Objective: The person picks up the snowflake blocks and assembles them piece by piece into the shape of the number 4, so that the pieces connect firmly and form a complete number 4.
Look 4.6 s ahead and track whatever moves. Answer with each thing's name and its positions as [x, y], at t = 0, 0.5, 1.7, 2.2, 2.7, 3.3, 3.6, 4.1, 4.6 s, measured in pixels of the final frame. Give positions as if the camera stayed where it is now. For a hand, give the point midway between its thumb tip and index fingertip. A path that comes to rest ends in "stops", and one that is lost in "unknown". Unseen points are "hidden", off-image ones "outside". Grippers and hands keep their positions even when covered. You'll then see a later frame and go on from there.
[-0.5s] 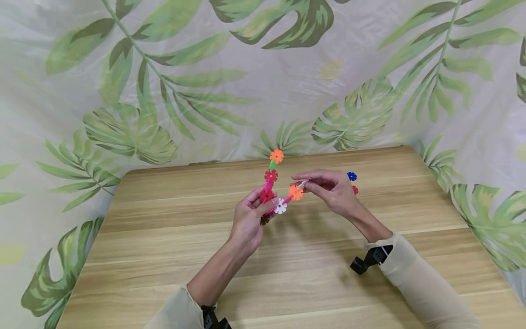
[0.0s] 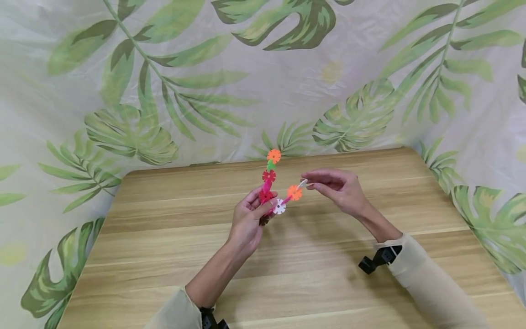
left hand: [264, 191] [259, 192] [255, 193] stops
right hand: [300, 182] [316, 182] [342, 189] stops

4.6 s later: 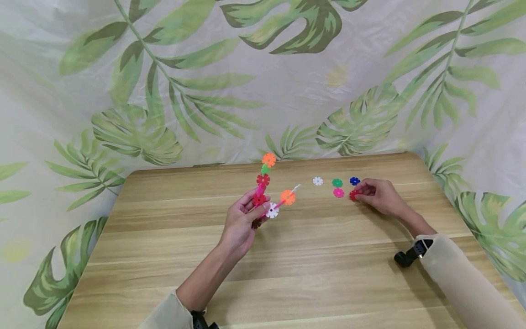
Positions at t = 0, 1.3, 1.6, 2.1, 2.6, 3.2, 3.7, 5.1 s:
multicolored snowflake block assembly: [268, 197] [271, 200] [272, 201] [274, 201] [274, 202] [274, 202] [274, 202] [279, 205]
red snowflake block: [354, 195] [323, 190] [318, 189] [314, 192] stops
left hand: [256, 195] [259, 198] [260, 199] [262, 198] [263, 199] [262, 198] [262, 198] [268, 202]
right hand: [344, 194] [314, 187] [309, 186] [305, 188] [304, 189] [300, 190] [299, 188] [300, 194]

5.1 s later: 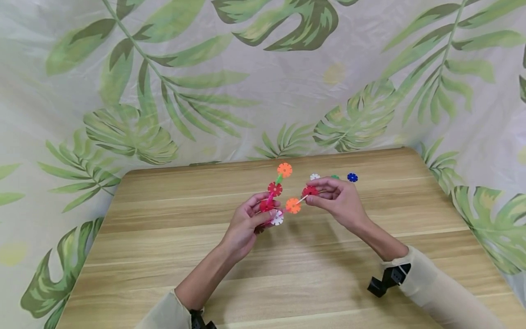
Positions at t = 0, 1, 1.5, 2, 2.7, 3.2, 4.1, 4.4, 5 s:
red snowflake block: [310, 193] [308, 196] [308, 197] [306, 195] [297, 190] [296, 190] [292, 187] stops
left hand: [265, 201] [273, 211] [273, 210] [271, 209] [265, 209] stops
right hand: [297, 192] [296, 194] [296, 196] [299, 192] [322, 186] [328, 188] [327, 190] [326, 190] [320, 194]

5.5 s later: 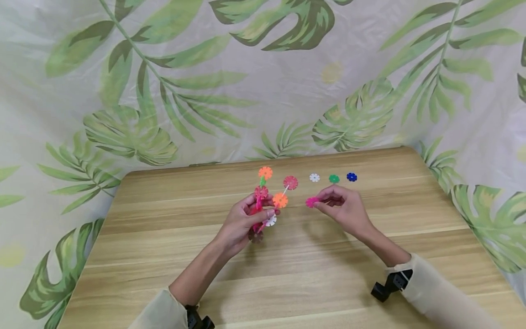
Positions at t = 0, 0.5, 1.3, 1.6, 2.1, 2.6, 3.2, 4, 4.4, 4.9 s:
pink snowflake block: [312, 202] [303, 206] [296, 205] [295, 205] [294, 208] stops
right hand: [305, 202] [295, 207] [290, 208] [288, 210] [286, 212] stops

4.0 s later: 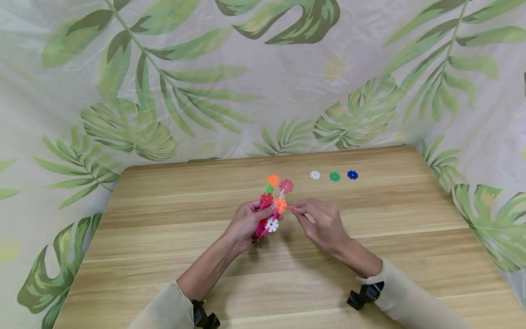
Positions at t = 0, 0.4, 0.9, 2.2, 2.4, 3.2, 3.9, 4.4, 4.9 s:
multicolored snowflake block assembly: [270, 209] [270, 210] [270, 207] [272, 205] [270, 204] [264, 204] stops
red snowflake block: [286, 186] [285, 185] [286, 184] [290, 180] [288, 179] [282, 178] stops
pink snowflake block: [292, 207] [291, 207] [291, 206] [295, 202] [293, 201] [287, 199] stops
left hand: [268, 205] [268, 206] [269, 204] [273, 203] [270, 202] [263, 199] [261, 198] stops
right hand: [284, 211] [283, 211] [283, 210] [287, 204] [290, 202] [308, 174] stops

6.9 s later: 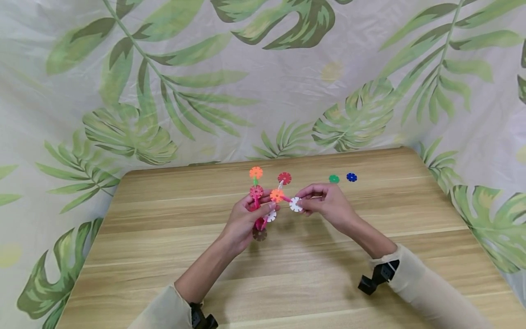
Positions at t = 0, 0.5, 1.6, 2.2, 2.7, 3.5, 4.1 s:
red snowflake block: [284, 177] [284, 179] [289, 180] [290, 184] [290, 186] [296, 189] [295, 193]
pink snowflake block: [287, 198] [286, 199] [288, 201] [290, 205] [291, 206] [293, 210] [289, 215]
white snowflake block: [296, 205] [295, 205] [295, 207] [298, 210] [299, 212] [299, 216] [294, 223]
left hand: [263, 197] [264, 197] [265, 200] [268, 205] [269, 206] [270, 208] [265, 211]
right hand: [287, 200] [286, 201] [287, 202] [290, 204] [291, 206] [292, 211] [316, 190]

